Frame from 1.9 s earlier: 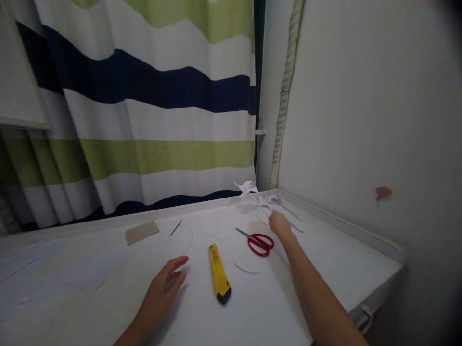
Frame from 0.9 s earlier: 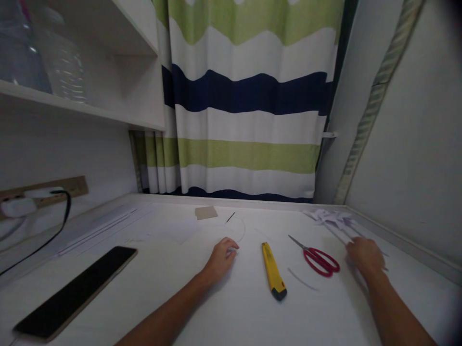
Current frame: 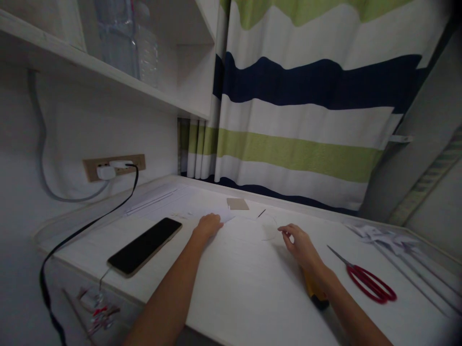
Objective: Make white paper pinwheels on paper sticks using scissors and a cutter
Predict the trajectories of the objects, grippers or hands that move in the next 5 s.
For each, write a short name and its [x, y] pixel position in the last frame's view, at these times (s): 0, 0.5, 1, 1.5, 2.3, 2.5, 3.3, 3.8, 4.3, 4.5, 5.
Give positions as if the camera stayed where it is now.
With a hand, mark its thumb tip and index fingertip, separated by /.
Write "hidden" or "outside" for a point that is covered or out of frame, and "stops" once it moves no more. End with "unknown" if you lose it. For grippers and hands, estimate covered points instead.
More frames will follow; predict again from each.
square white paper sheet: [222, 217] [230, 209] [269, 233] [270, 242] [265, 231] [265, 232] [272, 238] stops
left hand: [221, 225]/[219, 220] [228, 213]/[226, 213] [266, 244]/[266, 244] [262, 230]/[260, 219] [258, 234]/[263, 226] [259, 237]/[265, 225] [272, 233]/[270, 233] [271, 231]/[270, 240] [271, 231]/[275, 235] stops
right hand: [285, 234]/[277, 231] [286, 239]/[279, 237] [276, 241]/[279, 218] [279, 247]/[273, 239] [279, 242]/[273, 242] [280, 240]/[276, 242] stops

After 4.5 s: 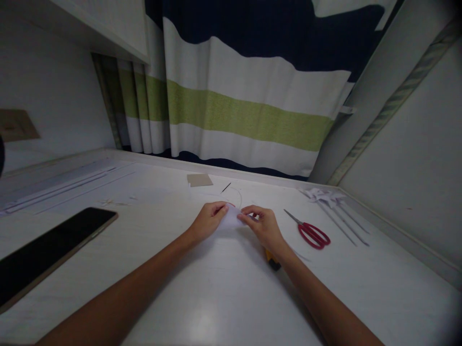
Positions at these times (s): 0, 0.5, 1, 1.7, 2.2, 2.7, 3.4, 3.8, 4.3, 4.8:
square white paper sheet: [230, 217] [230, 218] [230, 216] [236, 206] [235, 209] [232, 209] stops
left hand: [231, 208]/[236, 209] [232, 208]/[237, 210] [228, 205]/[230, 212] [229, 200]/[235, 197] [228, 201]/[230, 204] [225, 201]/[226, 207] [228, 202]/[229, 206] [225, 201]/[226, 207] stops
right hand: [240, 216]/[239, 216] [240, 216]/[239, 217] [242, 213]/[243, 206] [251, 203]/[247, 200] [261, 198]/[258, 201] [245, 208]/[240, 211] [233, 219]/[231, 217] [228, 224]/[226, 221] [225, 228]/[225, 227] [222, 233]/[221, 233]

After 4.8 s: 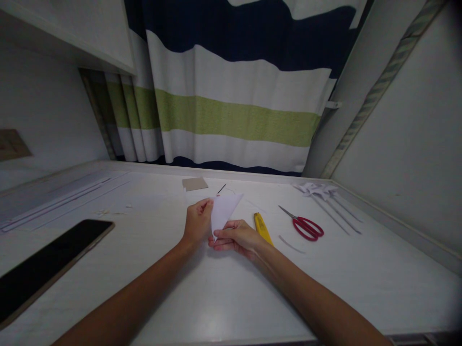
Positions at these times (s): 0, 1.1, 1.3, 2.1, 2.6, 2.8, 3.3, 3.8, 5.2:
square white paper sheet: [223, 210] [223, 207] [228, 202] [228, 203] [231, 203] [231, 207] [227, 209] [209, 217] [223, 250]
left hand: [215, 202]/[219, 206] [215, 199]/[216, 206] [226, 204]/[228, 210] [240, 219]/[239, 229] [239, 221]/[236, 231] [241, 223]/[238, 234] [233, 221]/[233, 229] [203, 222]/[195, 233] [227, 259]/[222, 240]
right hand: [215, 233]/[215, 233] [223, 219]/[225, 227] [227, 215]/[227, 222] [240, 202]/[243, 209] [261, 188]/[255, 196] [236, 203]/[236, 215] [244, 198]/[246, 220] [251, 206]/[246, 206] [234, 277]/[237, 252]

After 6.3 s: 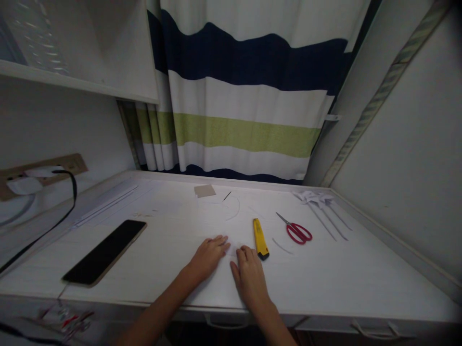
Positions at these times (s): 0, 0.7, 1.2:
square white paper sheet: [230, 246] [230, 217] [232, 215]
left hand: [224, 252]/[231, 247] [226, 209]/[230, 209] [231, 211]/[233, 215]
right hand: [236, 262]/[236, 251] [239, 221]/[236, 218] [239, 213]/[234, 215]

